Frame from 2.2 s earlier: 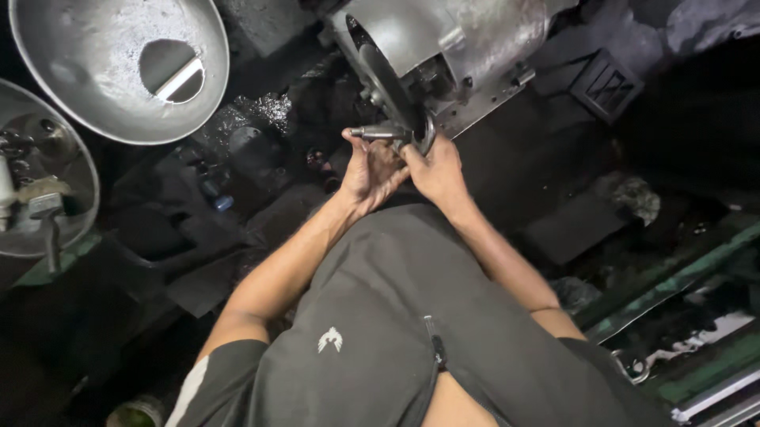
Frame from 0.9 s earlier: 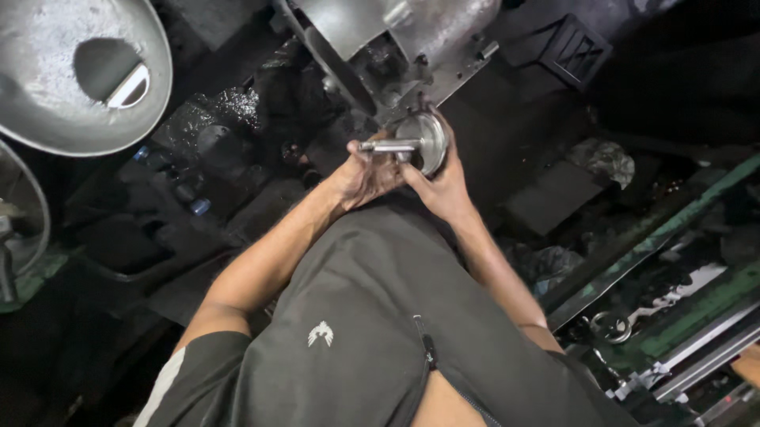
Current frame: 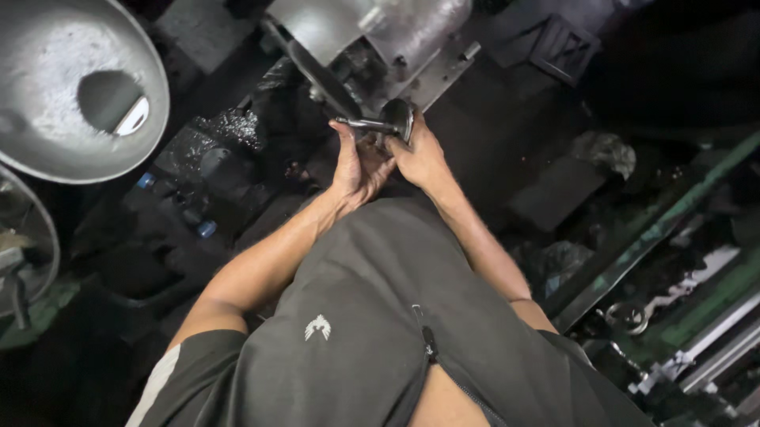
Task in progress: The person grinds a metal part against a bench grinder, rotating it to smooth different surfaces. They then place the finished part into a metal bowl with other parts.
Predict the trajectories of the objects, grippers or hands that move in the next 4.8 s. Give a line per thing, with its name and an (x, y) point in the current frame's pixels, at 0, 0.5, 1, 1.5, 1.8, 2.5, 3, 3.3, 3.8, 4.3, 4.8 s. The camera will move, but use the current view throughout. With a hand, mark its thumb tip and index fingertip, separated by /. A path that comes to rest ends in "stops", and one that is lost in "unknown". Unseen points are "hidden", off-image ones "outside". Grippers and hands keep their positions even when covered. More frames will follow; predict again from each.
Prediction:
steel disc with shaft (crankshaft half): (389, 125) (422, 146) (373, 124) (391, 121) (424, 133) (375, 122) (408, 125) (431, 142) (366, 125) (391, 127) (402, 162)
left hand: (333, 125)/(392, 124) (361, 159)/(413, 125) (309, 137)/(366, 119) (334, 123)/(390, 125) (361, 141)/(414, 128) (315, 137)/(368, 120) (370, 124)/(405, 122) (367, 140)/(429, 126) (309, 131)/(360, 120) (342, 129)/(387, 119) (350, 165)/(406, 130)
right hand: (391, 141)/(408, 104) (421, 171)/(453, 122) (376, 136)/(382, 109) (391, 136)/(408, 103) (415, 159)/(452, 116) (380, 133)/(381, 104) (412, 143)/(417, 115) (430, 165)/(466, 130) (367, 142)/(367, 107) (390, 148)/(397, 108) (392, 180)/(410, 125)

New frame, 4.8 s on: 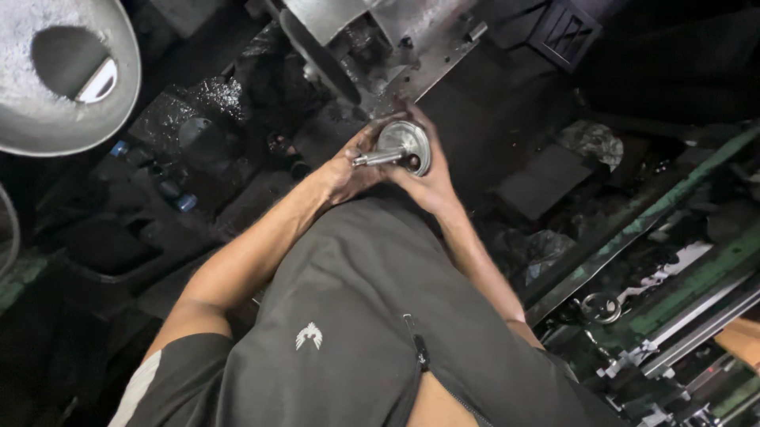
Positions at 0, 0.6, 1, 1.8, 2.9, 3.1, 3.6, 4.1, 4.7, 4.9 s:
steel disc with shaft (crankshaft half): (399, 151) (374, 106) (402, 125) (361, 107) (412, 145) (385, 120) (373, 108) (427, 134) (367, 108) (362, 104)
left hand: (344, 153)/(405, 116) (318, 106)/(368, 100) (352, 117)/(394, 113) (289, 109)/(352, 99) (346, 140)/(412, 115) (327, 123)/(392, 119) (312, 104)/(373, 96) (372, 126)/(425, 122) (301, 105)/(361, 97) (296, 99)/(358, 90)
right hand: (387, 168)/(409, 110) (374, 120)/(372, 103) (396, 139)/(413, 102) (360, 122)/(359, 112) (399, 162)/(429, 112) (383, 141)/(389, 103) (370, 120)/(385, 104) (414, 165)/(454, 123) (365, 121)/(374, 91) (364, 116)/(372, 73)

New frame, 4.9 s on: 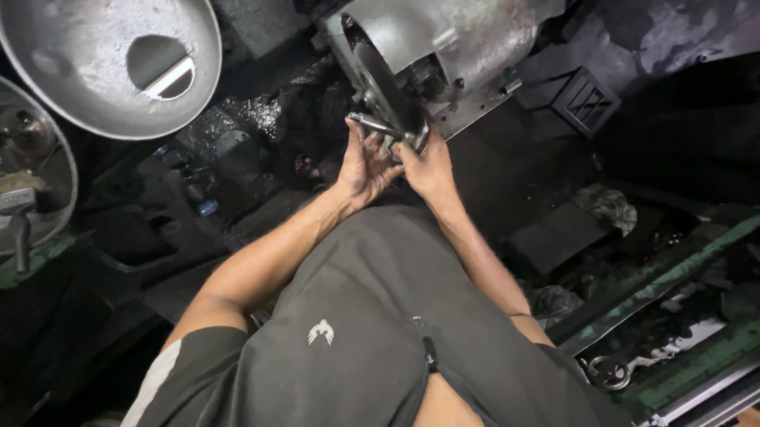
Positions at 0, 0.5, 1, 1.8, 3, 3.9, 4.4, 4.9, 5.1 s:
steel disc with shaft (crankshaft half): (403, 134) (430, 149) (433, 165) (422, 145) (400, 130) (445, 171) (403, 135) (430, 145) (460, 162)
left hand: (346, 121)/(400, 121) (380, 122)/(439, 141) (384, 154)/(440, 151) (374, 134)/(419, 137) (347, 120)/(400, 120) (393, 165)/(445, 152) (349, 131)/(397, 125) (390, 136)/(427, 142) (417, 151)/(457, 152)
right hand: (403, 145)/(416, 109) (423, 164)/(453, 130) (430, 186)/(461, 141) (416, 162)/(432, 127) (396, 138)/(413, 95) (443, 193)/(489, 160) (397, 146)/(400, 123) (425, 161)/(433, 131) (445, 179)/(484, 144)

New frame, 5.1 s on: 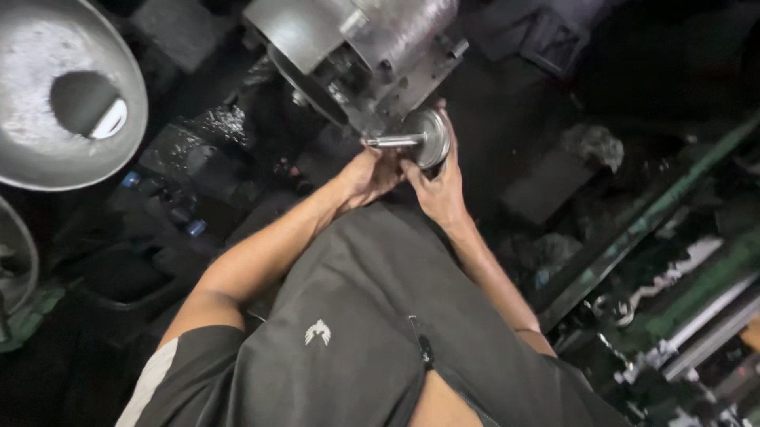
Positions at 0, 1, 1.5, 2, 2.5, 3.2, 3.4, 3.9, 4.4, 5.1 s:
steel disc with shaft (crankshaft half): (418, 139) (364, 117) (409, 151) (377, 142) (387, 145) (299, 196) (253, 211) (81, 344) (38, 333) outside
paintbrush with dark handle: outside outside outside outside outside outside outside outside (40, 243) outside
left hand: (372, 137)/(416, 128) (306, 119)/(367, 112) (387, 144)/(405, 131) (381, 131)/(392, 144) (380, 128)/(395, 137) (273, 183)/(286, 168) (224, 203)/(252, 176) (44, 360)/(71, 318) (6, 357)/(18, 312) outside
right hand: (406, 160)/(438, 116) (362, 133)/(375, 95) (403, 171)/(421, 134) (363, 143)/(364, 121) (382, 134)/(380, 120) (284, 199)/(273, 196) (243, 215)/(231, 215) (57, 253)/outside (65, 229)/(30, 229) outside

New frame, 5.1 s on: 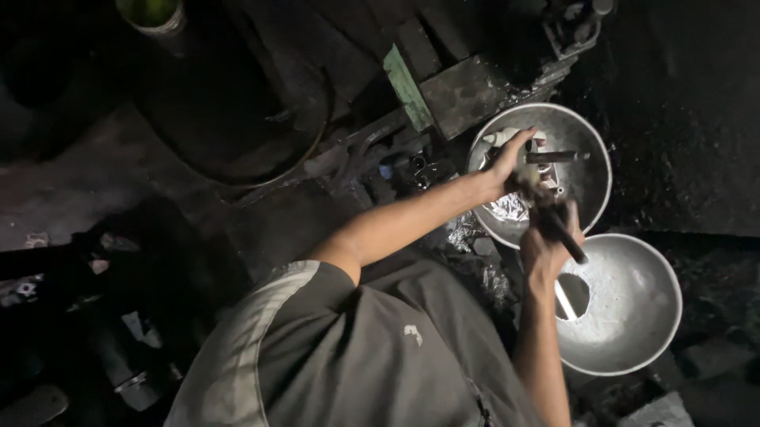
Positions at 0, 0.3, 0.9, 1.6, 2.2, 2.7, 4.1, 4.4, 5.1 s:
steel disc with shaft (crankshaft half): (530, 159) (532, 193) (546, 169) (554, 171) (535, 155) (507, 178) (485, 173) stops
paintbrush with dark handle: (549, 211) (600, 204) (577, 195) (607, 176) (559, 192) (566, 184) (516, 230) stops
left hand: (539, 120)/(548, 148) (568, 149)/(569, 173) (569, 122)/(569, 148) (585, 137)/(582, 158) (537, 112)/(553, 130) (520, 137)/(539, 160) (506, 172)/(503, 149) (491, 177)/(490, 160) (516, 195)/(513, 175)
right hand: (536, 209)/(548, 207) (589, 205)/(603, 199) (576, 191)/(582, 193) (622, 181)/(630, 173) (543, 189)/(555, 184) (550, 192)/(560, 184) (493, 268)/(506, 258) (489, 289)/(498, 279) (466, 330)/(478, 325)

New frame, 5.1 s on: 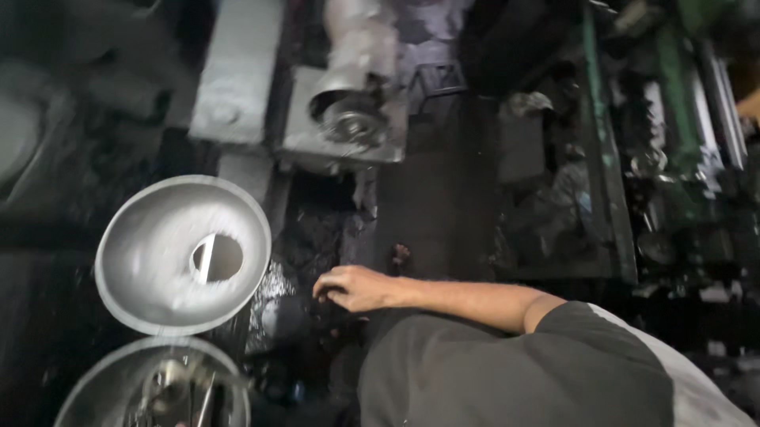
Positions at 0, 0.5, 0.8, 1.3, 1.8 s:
left hand: (191, 371)/(177, 391) (269, 239)/(251, 247) (397, 184)/(379, 181) (512, 147)/(499, 136) (508, 96)/(498, 83)
right hand: (331, 296)/(318, 294) (403, 232)/(391, 221) (476, 188)/(471, 173) (528, 177)/(529, 165) (501, 144)/(497, 131)

